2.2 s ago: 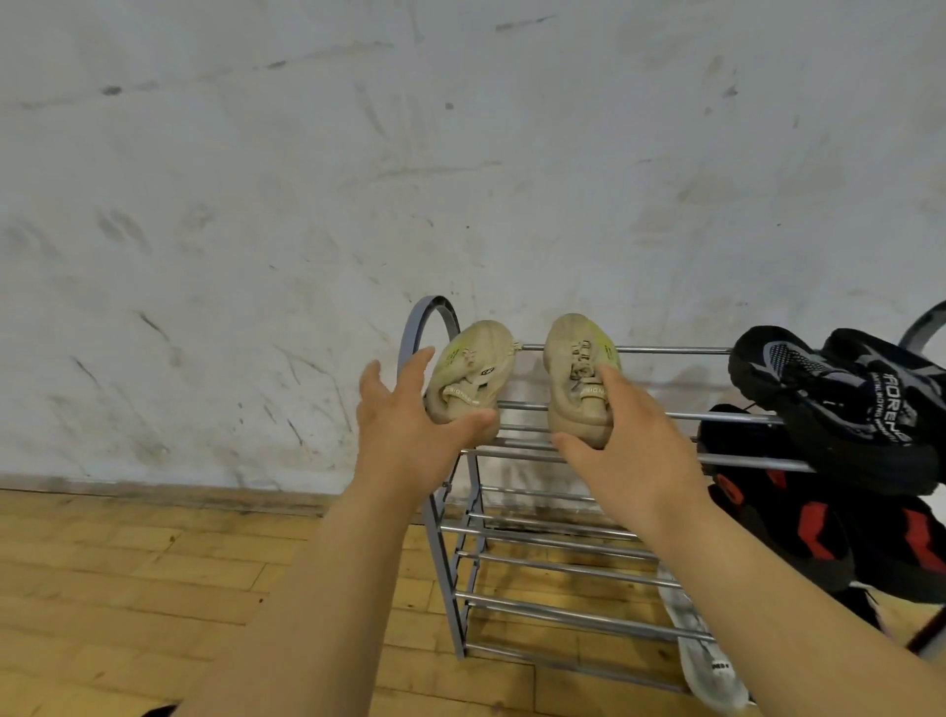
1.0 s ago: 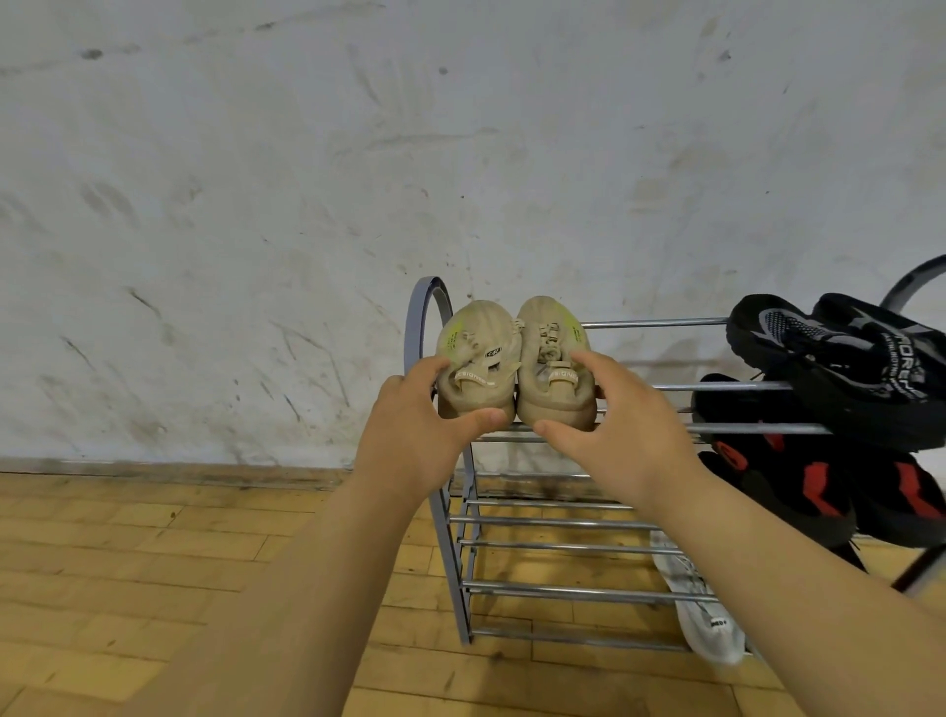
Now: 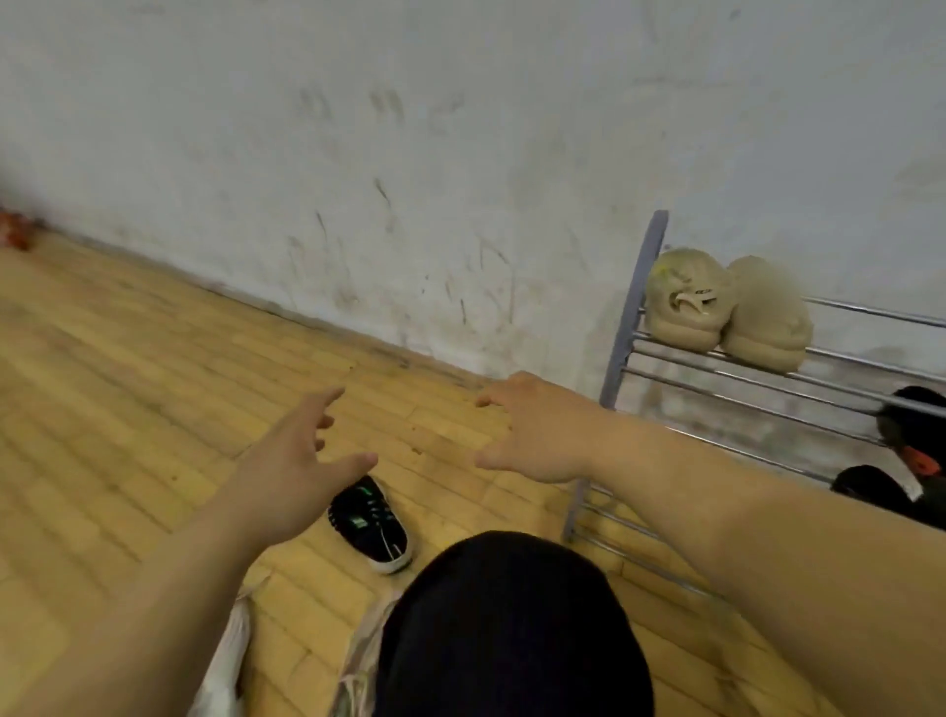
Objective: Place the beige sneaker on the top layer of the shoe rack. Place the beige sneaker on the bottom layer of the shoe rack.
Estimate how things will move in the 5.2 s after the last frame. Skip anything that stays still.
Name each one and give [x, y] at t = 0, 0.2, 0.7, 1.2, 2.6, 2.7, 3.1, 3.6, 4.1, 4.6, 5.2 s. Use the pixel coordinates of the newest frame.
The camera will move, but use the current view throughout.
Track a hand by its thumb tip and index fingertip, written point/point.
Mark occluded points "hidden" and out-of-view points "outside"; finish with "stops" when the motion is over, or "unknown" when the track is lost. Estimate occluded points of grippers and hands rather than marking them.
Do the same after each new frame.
beige sneaker with gray and pink panels: [364, 658] [364, 658] [344, 643] [317, 557] outside outside outside outside [827, 270] [804, 291] [914, 368]
beige sneaker with gray and pink panels: hidden hidden hidden hidden outside outside outside outside [936, 337] [919, 358] outside
left hand: [378, 448]/[341, 377] [293, 539]/[255, 490] [378, 705]/[340, 642] [350, 633]/[329, 552] outside outside outside outside [811, 295]/[841, 250] [808, 362]/[818, 302] [828, 459]/[876, 381]
right hand: [463, 453]/[469, 394] [363, 508]/[370, 452] [396, 612]/[405, 578] [335, 531]/[354, 484] outside outside outside outside [907, 392]/[925, 317] [868, 419]/[899, 343] outside

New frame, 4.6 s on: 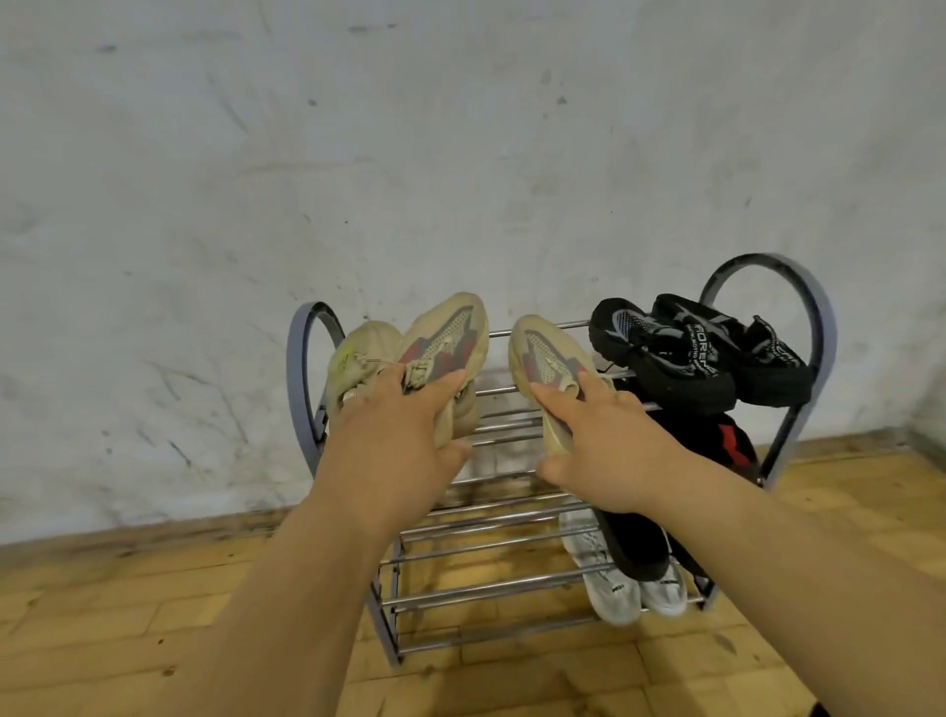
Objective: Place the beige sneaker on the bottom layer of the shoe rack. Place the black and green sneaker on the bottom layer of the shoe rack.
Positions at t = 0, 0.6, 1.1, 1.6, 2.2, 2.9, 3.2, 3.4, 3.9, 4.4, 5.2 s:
beige sneaker with gray and pink panels: [439, 362] [460, 461] outside [422, 655] [431, 591] [429, 583] [427, 581] [426, 581] [424, 593] stops
beige sneaker with gray and pink panels: [553, 377] [676, 466] outside [515, 637] [503, 572] [478, 571] [474, 569] [471, 573] [453, 586] stops
left hand: [468, 430]/[457, 365] [449, 619]/[462, 498] outside/[459, 706] outside/[424, 661] [453, 662]/[453, 611] [433, 658]/[436, 608] [429, 656]/[433, 606] [432, 651]/[432, 603] outside outside outside
right hand: [537, 456]/[532, 373] [708, 558]/[648, 445] outside/[593, 708] [522, 708]/[505, 643] [502, 646]/[495, 594] [483, 643]/[469, 600] [480, 640]/[467, 616] [471, 645]/[462, 613] outside/[377, 702] outside outside

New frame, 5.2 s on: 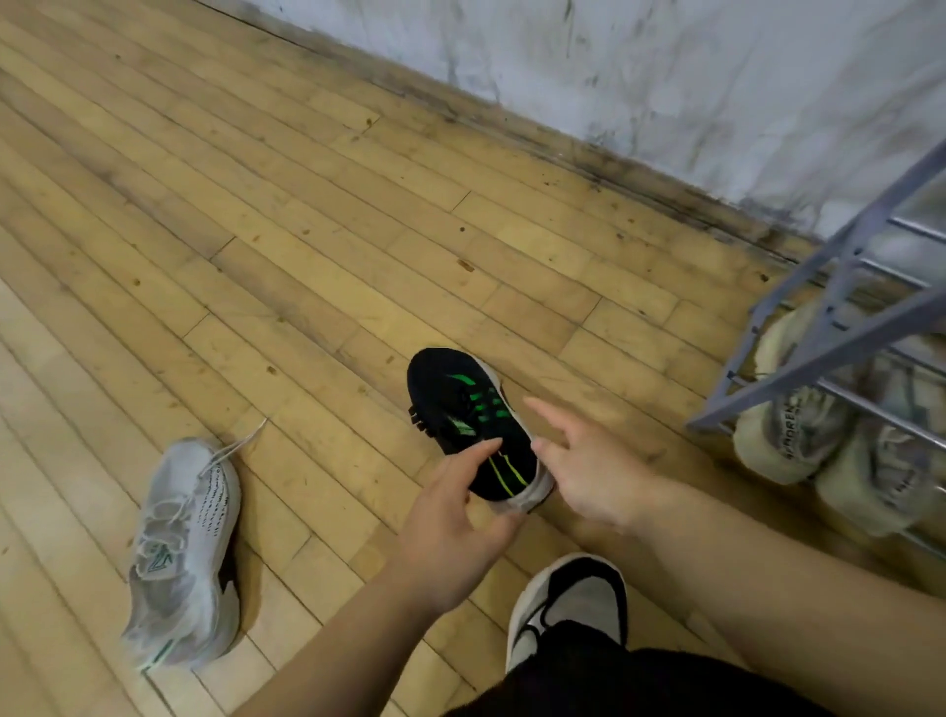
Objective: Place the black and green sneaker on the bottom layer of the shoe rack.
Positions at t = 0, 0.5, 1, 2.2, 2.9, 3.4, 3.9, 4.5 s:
black and green sneaker: [476, 426] [889, 481] hidden hidden hidden hidden hidden outside
left hand: [519, 505]/[500, 432] [899, 538]/outside unknown
right hand: [539, 432]/[530, 388] outside unknown

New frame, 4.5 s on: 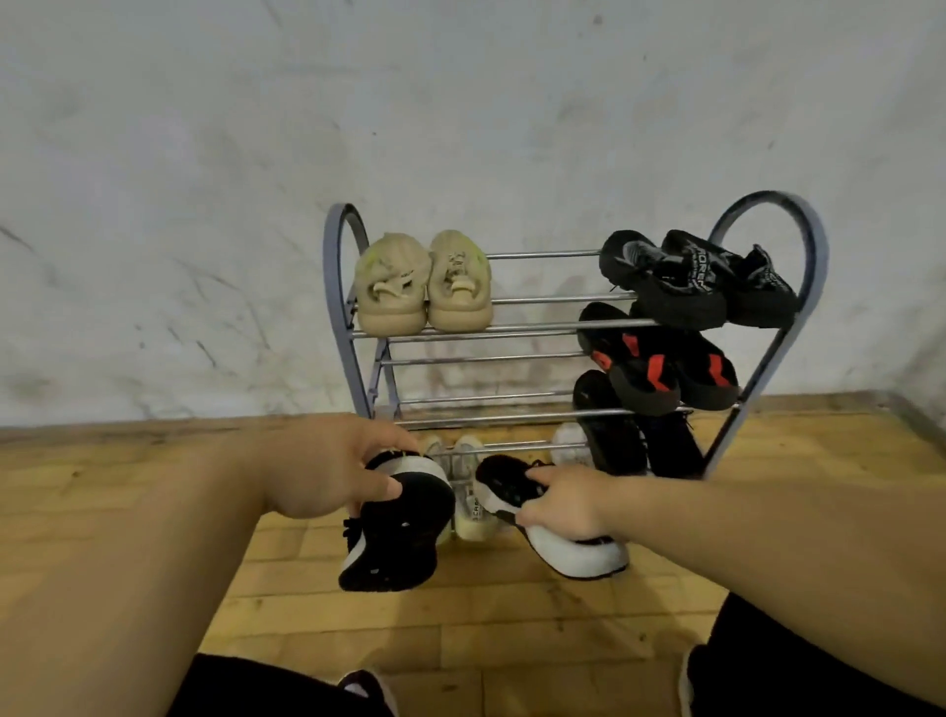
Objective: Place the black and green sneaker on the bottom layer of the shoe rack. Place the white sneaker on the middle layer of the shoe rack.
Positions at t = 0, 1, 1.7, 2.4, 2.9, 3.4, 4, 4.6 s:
black and green sneaker: [399, 520] [335, 448] [570, 476] [590, 508] [557, 494] [477, 430] [467, 427] [427, 424]
black and green sneaker: [547, 517] [394, 408] [477, 405] [477, 405] [477, 405] [419, 399] [410, 411] [355, 447]
left hand: [401, 483]/[428, 449] [337, 452]/[362, 424] [554, 483]/[605, 444] [561, 534]/[562, 482] [459, 514]/[460, 467] [447, 486]/[440, 440] [436, 495]/[430, 449] outside
right hand: [514, 513]/[526, 472] [406, 475]/[428, 444] [587, 446]/[570, 483] [607, 489]/[593, 456] [577, 499]/[561, 460] [508, 441]/[498, 415] [487, 465]/[492, 441] [199, 650]/[210, 584]

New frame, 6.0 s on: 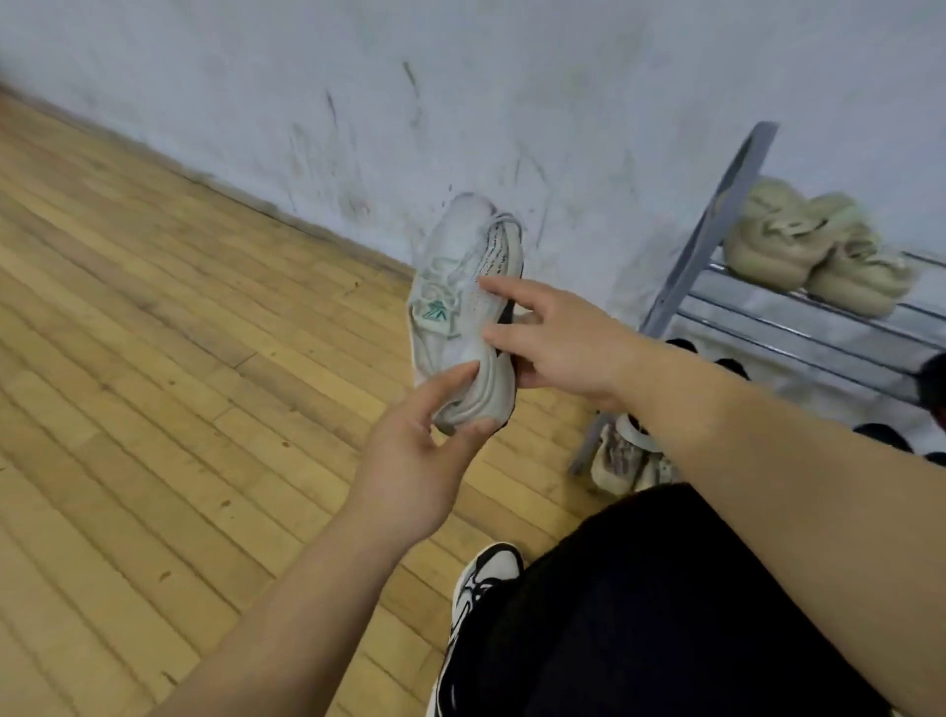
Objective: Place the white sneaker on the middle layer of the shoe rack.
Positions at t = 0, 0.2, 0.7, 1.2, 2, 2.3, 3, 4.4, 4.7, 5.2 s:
white knit sneaker: [466, 313] [888, 181] outside outside outside outside outside outside [825, 105] [795, 139]
white knit sneaker: hidden hidden outside outside outside outside outside [886, 494] [768, 391] [707, 340]
left hand: [491, 413]/[478, 362] [784, 373]/[800, 251] outside outside outside outside outside [862, 244]/[851, 117] [771, 226]/[759, 121] [761, 233]/[739, 146]
right hand: [487, 329]/[478, 283] [814, 266]/[822, 174] outside outside outside outside outside [877, 474]/[846, 427] [775, 377]/[779, 354] [736, 313]/[731, 307]

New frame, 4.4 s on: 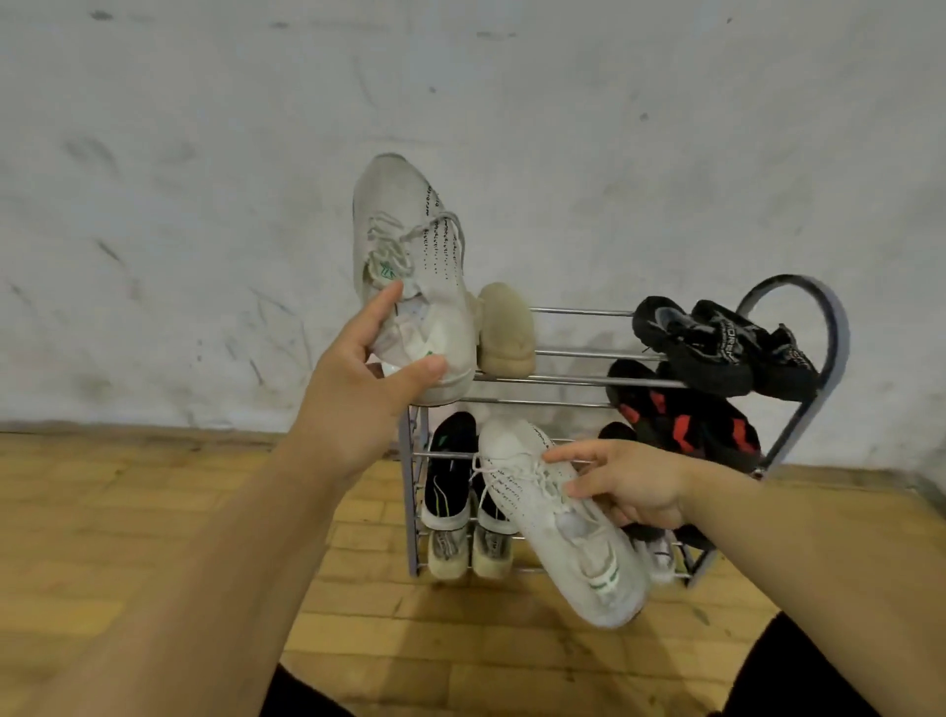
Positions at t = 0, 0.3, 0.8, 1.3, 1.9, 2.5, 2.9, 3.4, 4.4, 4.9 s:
white knit sneaker: [414, 278] [372, 277] [386, 288] [399, 284] [559, 338] [679, 441] [604, 520] [525, 447] [506, 423] [500, 421]
white knit sneaker: [559, 517] [492, 453] [445, 423] [448, 418] [475, 415] [514, 410] [514, 410] [473, 408] [463, 414] [456, 414]
left hand: [439, 360]/[397, 277] [400, 351]/[362, 279] [409, 349]/[374, 288] [424, 352]/[390, 286] [584, 397]/[551, 316] [622, 506]/[652, 432] [506, 496]/[501, 436] [463, 474]/[474, 417] [444, 450]/[459, 409] [443, 454]/[452, 409]
right hand: [566, 494]/[542, 463] [503, 433]/[503, 412] [466, 389]/[464, 383] [458, 438]/[462, 411] [631, 354]/[637, 310] [724, 435]/[701, 383] [637, 493]/[602, 458] [543, 438]/[542, 420] [518, 423]/[521, 407] [490, 462]/[504, 403]

